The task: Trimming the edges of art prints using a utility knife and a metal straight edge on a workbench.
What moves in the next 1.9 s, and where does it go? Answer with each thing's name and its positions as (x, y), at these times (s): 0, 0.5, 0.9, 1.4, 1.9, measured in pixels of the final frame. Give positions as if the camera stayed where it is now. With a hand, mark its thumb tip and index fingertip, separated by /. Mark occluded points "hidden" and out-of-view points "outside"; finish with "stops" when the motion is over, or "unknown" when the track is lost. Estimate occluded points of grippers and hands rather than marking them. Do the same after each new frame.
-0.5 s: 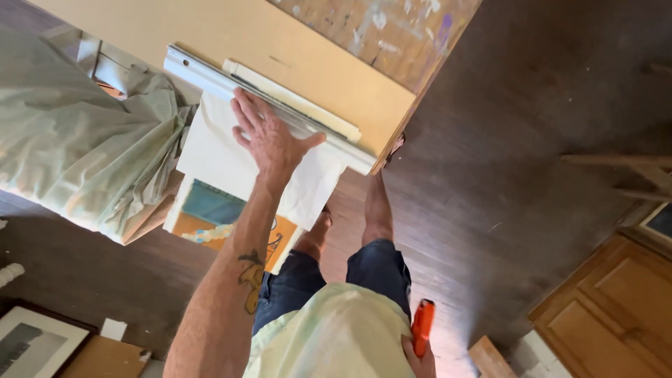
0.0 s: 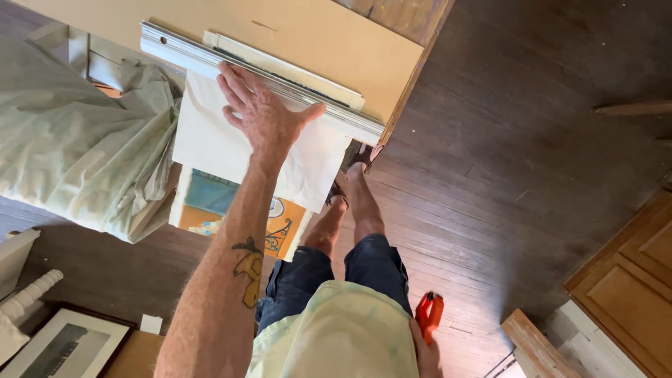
orange spring clamp: (428, 316) (362, 185) (349, 147) (349, 139) (351, 150)
right hand: (412, 319)/(409, 329) (356, 205)/(362, 200) (345, 168)/(347, 167) (343, 164)/(351, 157) outside

